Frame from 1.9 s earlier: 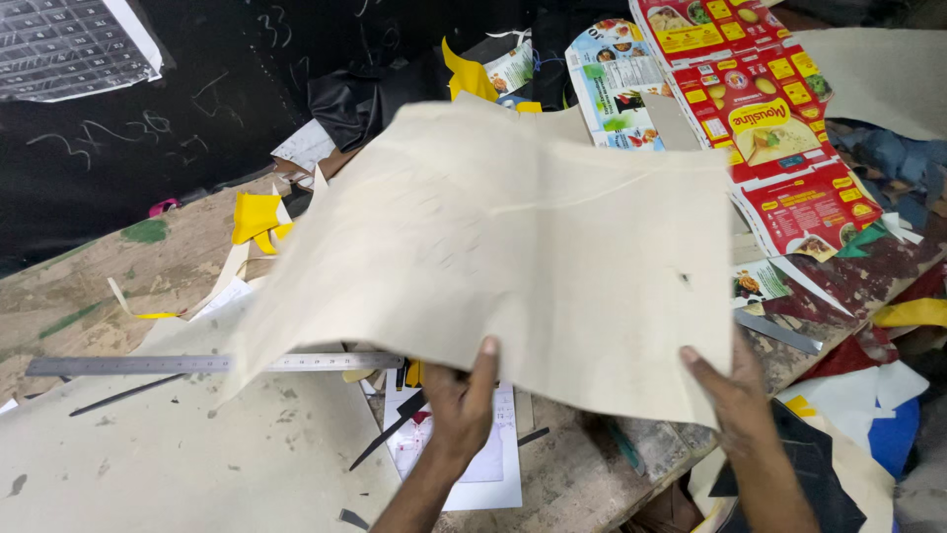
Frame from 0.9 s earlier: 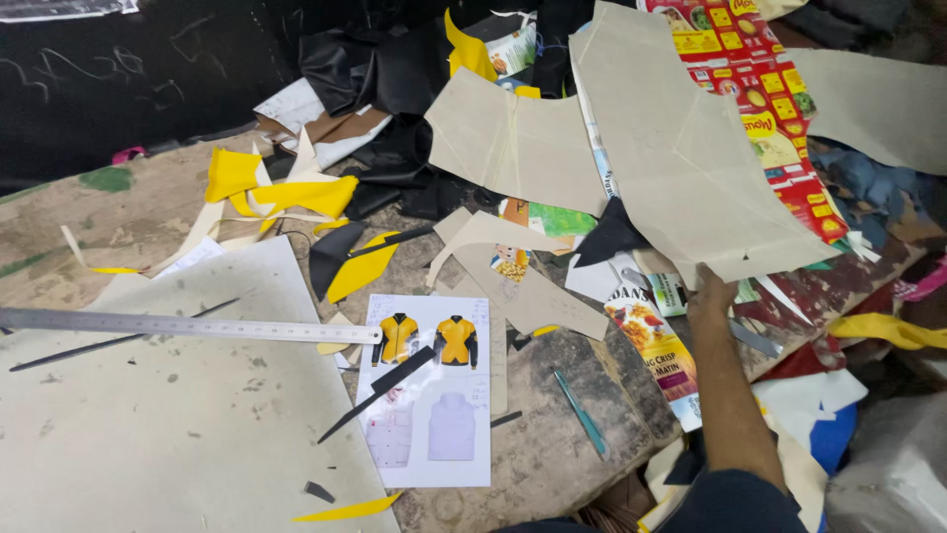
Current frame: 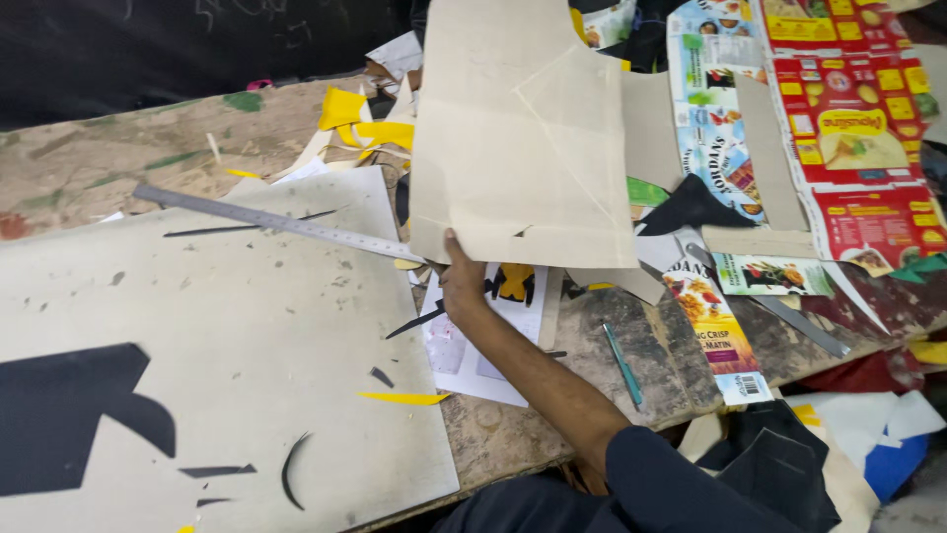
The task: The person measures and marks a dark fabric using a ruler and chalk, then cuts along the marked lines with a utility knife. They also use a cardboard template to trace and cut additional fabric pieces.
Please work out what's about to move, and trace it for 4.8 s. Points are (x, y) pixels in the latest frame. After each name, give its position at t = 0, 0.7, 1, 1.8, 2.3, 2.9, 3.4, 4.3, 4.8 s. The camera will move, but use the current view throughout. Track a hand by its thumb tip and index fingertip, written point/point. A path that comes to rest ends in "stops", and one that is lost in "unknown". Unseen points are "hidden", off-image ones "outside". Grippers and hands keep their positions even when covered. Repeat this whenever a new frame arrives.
large cardboard bodice template: (518, 126) (371, 175) stops
large dark fabric piece: (59, 415) (59, 415) (59, 415) outside outside (87, 339) (141, 314) outside outside
left hand: (377, 369)/(356, 314) outside/(35, 508) outside outside outside (154, 434)/(178, 396) (6, 307)/outside outside outside
right hand: (449, 235)/(462, 227) (281, 367)/(276, 368) (152, 414)/(149, 402) (61, 359)/(68, 309) (15, 244)/(15, 232) (230, 218)/(229, 200) (257, 300)/(253, 255) (181, 2)/outside (167, 167)/(146, 156)

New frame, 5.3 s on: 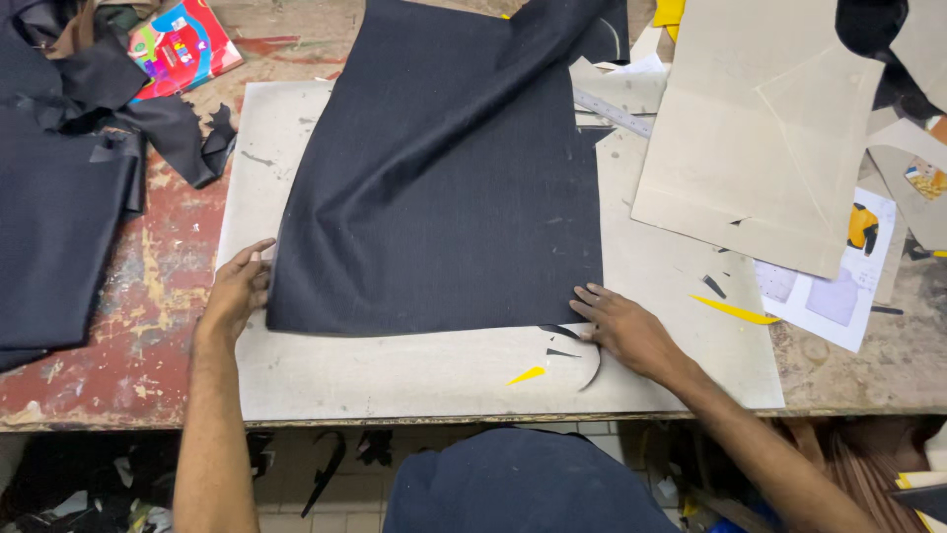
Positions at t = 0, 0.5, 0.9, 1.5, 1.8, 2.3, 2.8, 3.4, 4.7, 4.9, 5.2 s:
large dark fabric piece: (444, 178) (456, 177) (460, 198) (425, 178) (430, 189) (434, 195) (432, 200) (425, 163) stops
left hand: (259, 261)/(273, 249) (304, 172)/(303, 190) (358, 96)/(340, 105) (282, 72)/(269, 68) (293, 92)/(239, 68) (321, 203)/(280, 164) (293, 210)/(292, 186) (523, 281)/(530, 229) (540, 45)/(534, 24) (542, 38)/(536, 16) (567, 74)/(561, 40)
right hand: (596, 320)/(583, 297) (601, 294)/(623, 287) (596, 297)/(614, 291) (591, 281)/(592, 259) (586, 287)/(595, 268) (589, 284)/(577, 272) (599, 299)/(589, 288) (598, 358)/(616, 343) (613, 356)/(621, 323) (598, 366)/(611, 328) (606, 373)/(617, 336)

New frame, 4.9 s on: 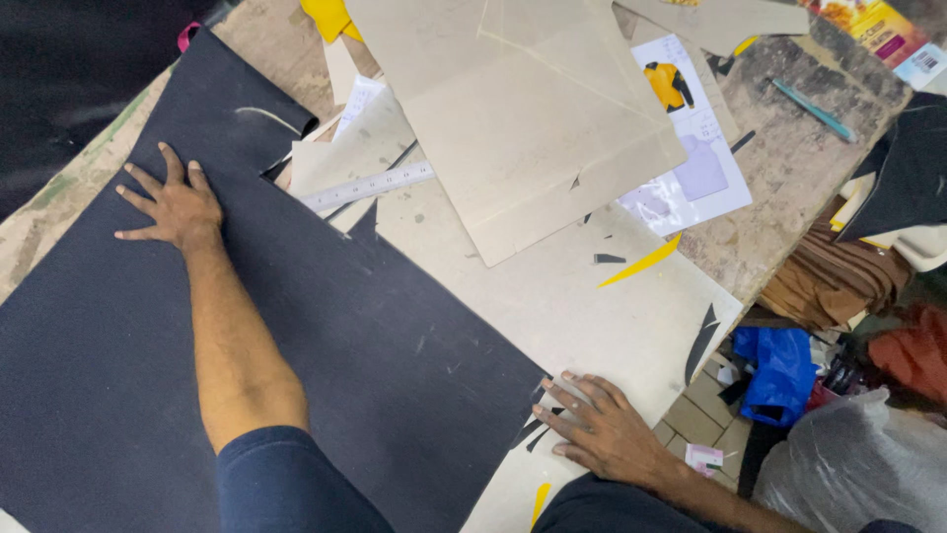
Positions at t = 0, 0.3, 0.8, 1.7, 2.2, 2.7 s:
large cardboard bodice template: (511, 96) (511, 96) (511, 96) (551, 12) (258, 509) outside
long steel ruler: (364, 187) (364, 187) (364, 187) (364, 187) (383, 227) (346, 172)
left hand: (195, 166)/(163, 146) (254, 216)/(207, 187) (548, 302)/(499, 272) (445, 55)/(412, 46) outside outside
right hand: (558, 452)/(539, 411) (571, 455)/(550, 419) (625, 461)/(608, 414) (742, 210)/(726, 190) (610, 184)/(587, 174) (522, 139)/(504, 121)

